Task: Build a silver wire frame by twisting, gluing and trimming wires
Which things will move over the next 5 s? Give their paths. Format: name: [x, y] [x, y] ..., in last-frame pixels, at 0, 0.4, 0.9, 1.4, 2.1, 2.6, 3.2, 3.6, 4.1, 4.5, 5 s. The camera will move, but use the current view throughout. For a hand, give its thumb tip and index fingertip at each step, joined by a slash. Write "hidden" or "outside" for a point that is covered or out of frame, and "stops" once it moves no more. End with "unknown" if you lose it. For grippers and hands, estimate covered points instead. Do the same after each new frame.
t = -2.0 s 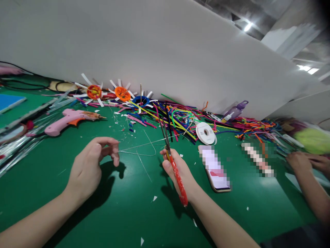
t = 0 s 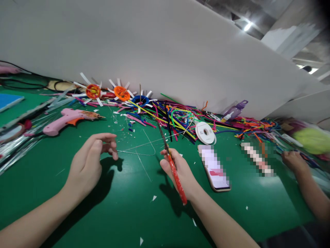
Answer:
left hand: [102, 140]/[116, 138] [116, 150]/[122, 153] [117, 154]/[116, 167] [115, 154]/[117, 166] [115, 154]/[115, 165] [114, 153]/[115, 165] [115, 155]/[116, 167] [114, 154]/[115, 166] [112, 151]/[114, 163] [116, 154]/[115, 167] [104, 149]/[117, 157]

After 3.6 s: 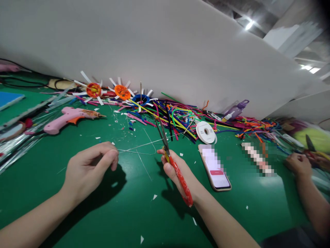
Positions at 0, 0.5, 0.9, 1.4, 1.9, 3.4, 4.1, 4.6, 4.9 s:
straight silver wire piece: [142, 145] [141, 143] [142, 144] [142, 143] [143, 142] [142, 140] [142, 141] [142, 142] [139, 154]
left hand: [115, 152]/[115, 165] [113, 150]/[114, 161] [116, 152]/[115, 165] [104, 148]/[117, 156] [108, 146]/[118, 151] [119, 146]/[118, 143] [119, 148]/[118, 145] [121, 149]/[121, 147] [124, 149]/[122, 147]
right hand: [162, 163]/[157, 154] [165, 161]/[159, 153] [164, 163]/[159, 154] [161, 161]/[161, 157] [161, 160]/[162, 156] [159, 163]/[157, 155] [162, 165]/[157, 156] [161, 160]/[160, 166] [161, 162]/[162, 164]

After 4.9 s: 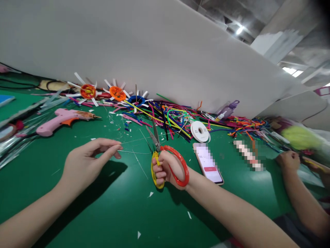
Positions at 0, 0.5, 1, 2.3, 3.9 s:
red and yellow scissors: [159, 149] [159, 152] [160, 153] [177, 145] [176, 142]
left hand: [120, 148]/[118, 146] [121, 148]/[119, 146] [121, 156]/[121, 153] [115, 145]/[115, 144] unknown
right hand: [157, 160]/[157, 162] [160, 164]/[160, 166] [162, 167]/[167, 165] [167, 151]/[173, 157] [171, 148]/[174, 152]

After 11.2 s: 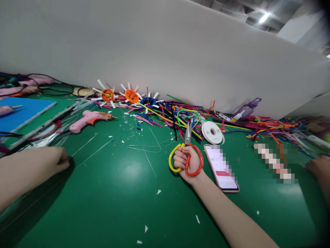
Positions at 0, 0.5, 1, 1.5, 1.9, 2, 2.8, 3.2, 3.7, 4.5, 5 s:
red and yellow scissors: [187, 144] [187, 144] [187, 144] [186, 143] [185, 143] [184, 142] [185, 147] [181, 149] [192, 144] [198, 142] [183, 146]
long silver wire: hidden hidden [118, 154] [157, 157] [159, 160] [159, 160] [156, 156] [159, 162] [161, 161] [153, 158] [143, 138]
right hand: [184, 149]/[186, 151] [182, 148]/[185, 151] [182, 148]/[184, 152] [177, 146]/[177, 151] [174, 148]/[174, 151] [174, 148]/[174, 152] [174, 150]/[170, 150] [168, 159]/[163, 150] [179, 149]/[176, 140] [185, 146]/[183, 140] [174, 150]/[175, 144]

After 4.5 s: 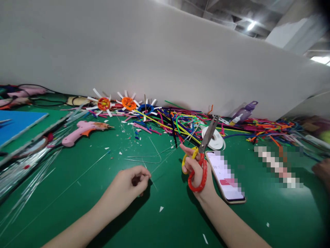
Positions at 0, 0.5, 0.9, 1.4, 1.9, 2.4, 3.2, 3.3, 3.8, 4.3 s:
red and yellow scissors: [201, 152] [185, 156] [178, 162] [177, 163] [179, 163] [182, 163] [185, 165] [185, 165] [182, 164] [181, 168]
straight silver wire piece: [141, 161] [141, 161] [141, 161] [150, 163] [153, 151] [155, 152] [154, 154] [154, 154] stops
long silver wire: [153, 172] [142, 150] [139, 154] [146, 157] [146, 156] [148, 157] [148, 156] [148, 156] [149, 157] [149, 159]
left hand: [150, 178]/[151, 182] [139, 158]/[139, 159] [135, 155]/[135, 155] [141, 163]/[143, 161] [138, 156]/[138, 156] [140, 158]/[139, 159] [131, 156]/[137, 152] [122, 151]/[135, 151] [122, 152]/[135, 157] [138, 163]/[137, 163]
right hand: [187, 156]/[185, 150] [175, 162]/[176, 154] [169, 171]/[175, 165] [168, 172]/[174, 167] [173, 169]/[175, 167] [172, 171]/[175, 163] [174, 169]/[177, 167] [174, 169]/[177, 167] [172, 170]/[175, 167] [174, 176]/[176, 171]

